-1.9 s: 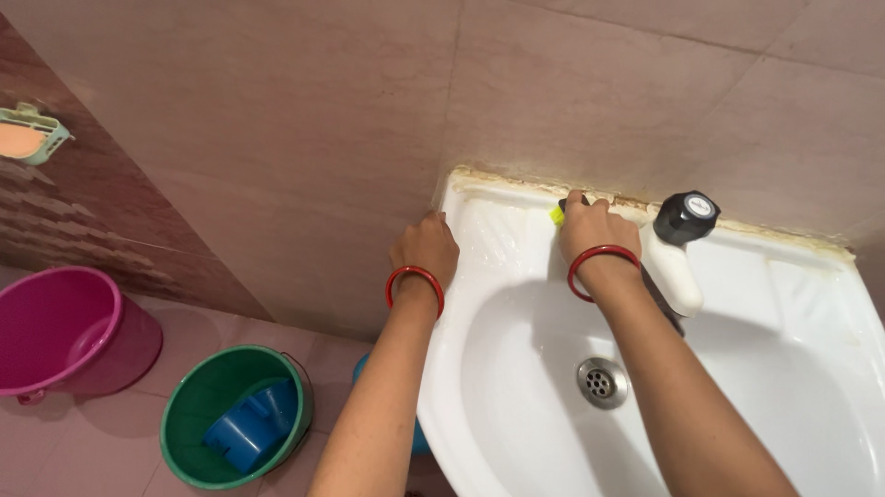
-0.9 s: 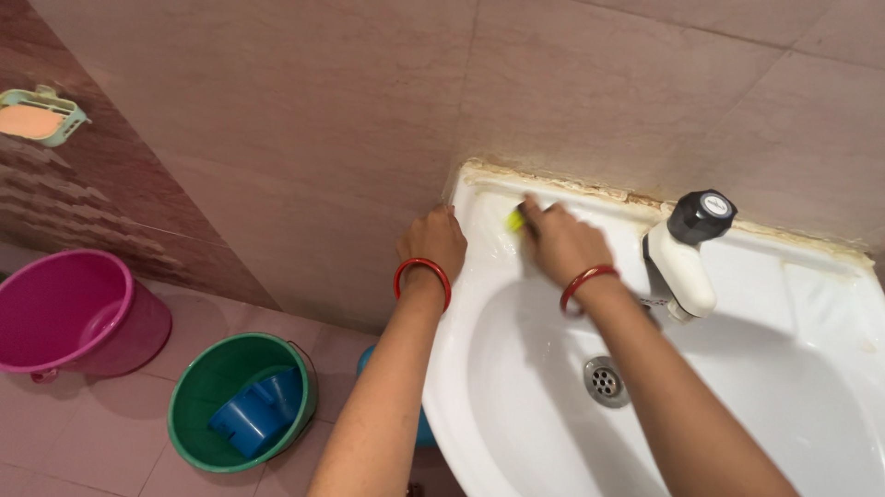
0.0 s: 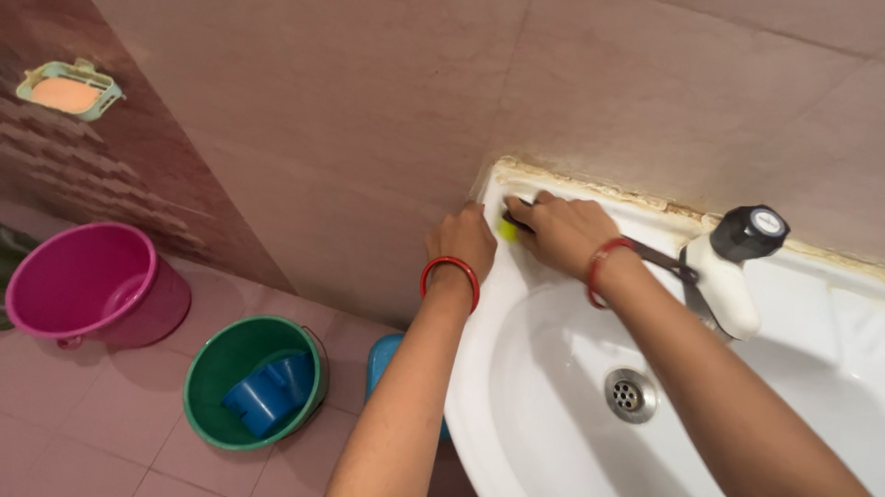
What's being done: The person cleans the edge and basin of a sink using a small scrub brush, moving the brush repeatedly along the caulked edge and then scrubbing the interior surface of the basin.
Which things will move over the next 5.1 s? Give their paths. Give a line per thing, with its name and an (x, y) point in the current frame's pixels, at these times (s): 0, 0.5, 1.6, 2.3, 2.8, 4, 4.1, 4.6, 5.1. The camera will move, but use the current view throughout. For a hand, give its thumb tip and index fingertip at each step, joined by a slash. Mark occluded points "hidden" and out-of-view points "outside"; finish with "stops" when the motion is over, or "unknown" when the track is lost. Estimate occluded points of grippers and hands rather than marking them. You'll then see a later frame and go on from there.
dark-handled scrub brush with yellow-green bristles: (513, 221) (512, 199) (539, 243) (555, 247) (514, 204) (475, 338) (476, 410) (476, 393) (491, 253)
left hand: (481, 216)/(478, 221) (479, 217)/(476, 220) (475, 218)/(472, 225) (476, 214)/(472, 223) (478, 212)/(477, 226) (490, 223)/(496, 180) (491, 222)/(492, 180) (484, 222)/(482, 183) (420, 228)/(467, 233)
right hand: (519, 231)/(509, 207) (514, 220)/(502, 191) (575, 263)/(571, 224) (562, 258)/(559, 228) (517, 217)/(510, 192) (484, 364)/(467, 325) (490, 417)/(466, 380) (495, 415)/(466, 378) (498, 265)/(489, 224)

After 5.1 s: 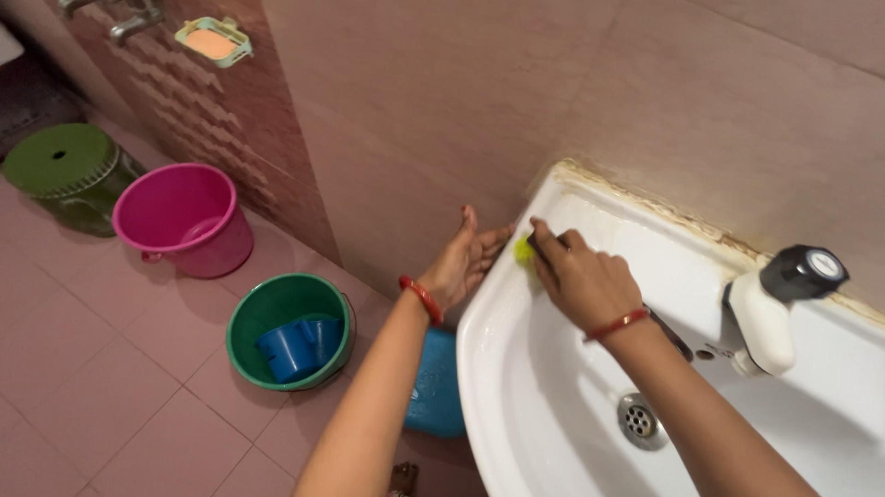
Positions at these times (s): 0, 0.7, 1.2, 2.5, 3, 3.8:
dark-handled scrub brush with yellow-green bristles: (531, 247) (506, 283) (498, 437) (488, 452) outside outside
left hand: (469, 210)/(512, 228) (436, 224)/(505, 235) (475, 260)/(505, 239) (501, 292)/(502, 247) stops
right hand: (536, 260)/(535, 219) (514, 301)/(505, 266) (518, 460)/(493, 415) (502, 481)/(485, 428) outside/(507, 495) outside

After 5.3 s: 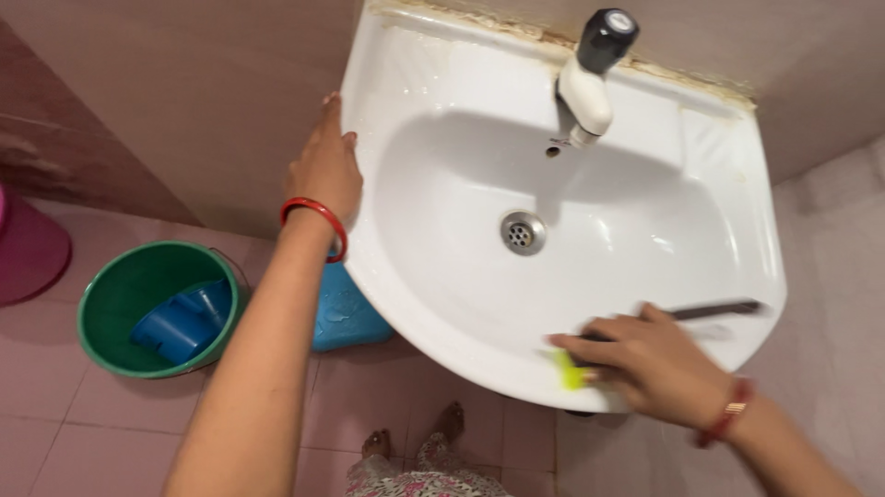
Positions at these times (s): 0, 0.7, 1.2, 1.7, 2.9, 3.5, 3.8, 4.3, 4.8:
dark-handled scrub brush with yellow-green bristles: (579, 363) (613, 366) (613, 364) (529, 361) (441, 317) (409, 290) (473, 319) (464, 315) (472, 315)
right hand: (588, 380)/(544, 337) (621, 382)/(587, 332) (610, 387)/(582, 330) (545, 380)/(512, 329) (450, 330)/(429, 287) (406, 292)/(396, 252) (472, 337)/(446, 288) (467, 330)/(443, 284) (462, 322)/(446, 279)

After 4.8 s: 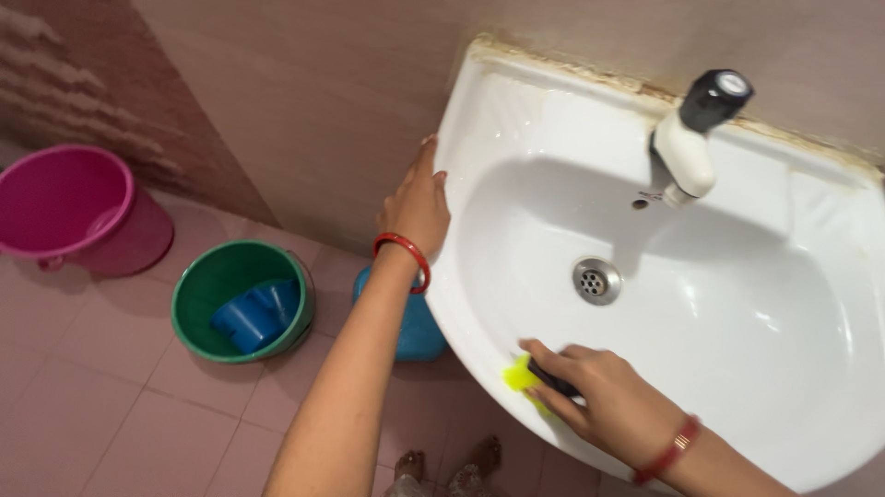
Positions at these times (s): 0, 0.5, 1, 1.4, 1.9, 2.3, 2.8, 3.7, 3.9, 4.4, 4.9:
dark-handled scrub brush with yellow-green bristles: (536, 376) (531, 371) (515, 349) (543, 372) (506, 346) (530, 364) (506, 357) (493, 343) (495, 332) (523, 365) (514, 346)
left hand: (441, 175)/(431, 135) (439, 174)/(431, 137) (444, 168)/(435, 131) (446, 168)/(436, 133) (447, 170)/(436, 133) (445, 170)/(434, 134) (429, 173)/(426, 150) (379, 193)/(423, 169) (383, 192)/(422, 171) (390, 189)/(421, 169) (395, 191)/(425, 172)
right hand: (526, 383)/(512, 333) (521, 386)/(513, 334) (510, 362)/(504, 314) (537, 386)/(521, 336) (506, 360)/(499, 316) (528, 377)/(519, 333) (515, 372)/(500, 328) (500, 362)/(480, 315) (503, 355)/(490, 307) (524, 397)/(498, 331) (518, 372)/(502, 315)

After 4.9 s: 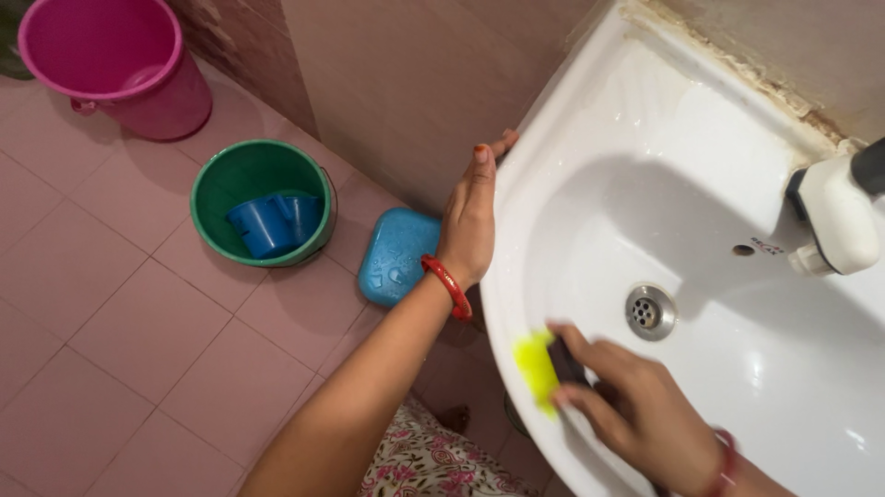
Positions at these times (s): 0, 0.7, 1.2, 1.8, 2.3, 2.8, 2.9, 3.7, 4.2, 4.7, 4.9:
dark-handled scrub brush with yellow-green bristles: (556, 366) (569, 390) (566, 350) (573, 139) (527, 218) (525, 219) (556, 162) (537, 200) (548, 203) (548, 205) (592, 148)
left hand: (480, 148)/(511, 134) (479, 146)/(513, 132) (481, 151)/(511, 137) (438, 154)/(513, 134) (457, 149)/(517, 134) (438, 155)/(511, 132) (441, 155)/(513, 134) (442, 153)/(512, 130) (446, 152)/(517, 133) (452, 150)/(518, 130) (478, 150)/(518, 133)
right hand: (554, 397)/(550, 326) (566, 424)/(551, 354) (561, 386)/(603, 290) (559, 185)/(572, 122) (551, 253)/(537, 199) (531, 260)/(530, 194) (553, 211)/(563, 147) (538, 236)/(547, 167) (551, 248)/(555, 177) (555, 242)/(557, 176) (600, 183)/(602, 129)

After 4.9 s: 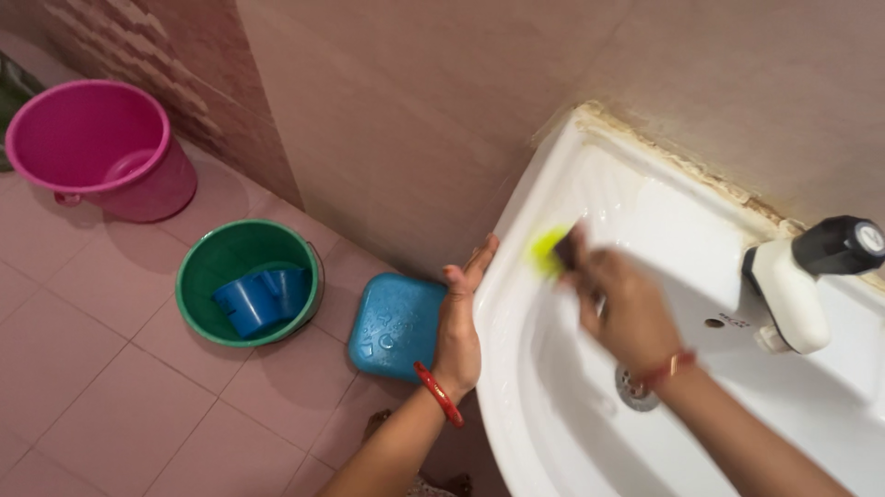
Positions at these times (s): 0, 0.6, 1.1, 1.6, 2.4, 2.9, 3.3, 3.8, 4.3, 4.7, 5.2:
dark-handled scrub brush with yellow-green bristles: (561, 250) (559, 191) (611, 188) (723, 243) (719, 213) (582, 175) (636, 225) (573, 230) (510, 388) (530, 412) (525, 415)
left hand: (457, 272)/(493, 238) (520, 275)/(496, 236) (515, 277)/(491, 236) (509, 278)/(489, 234) (515, 275)/(492, 235) (518, 274)/(497, 233) (514, 276)/(495, 231) (509, 275)/(489, 232) (501, 269)/(492, 228) (498, 263)/(491, 227) (493, 261)/(487, 231)
right hand: (571, 282)/(568, 234) (570, 210)/(596, 170) (624, 205)/(632, 174) (703, 249)/(748, 217) (695, 243)/(768, 199) (589, 198)/(615, 157) (643, 244)/(665, 208) (571, 266)/(600, 222) (524, 417)/(519, 348) (535, 432)/(542, 347) (529, 434)/(534, 357)

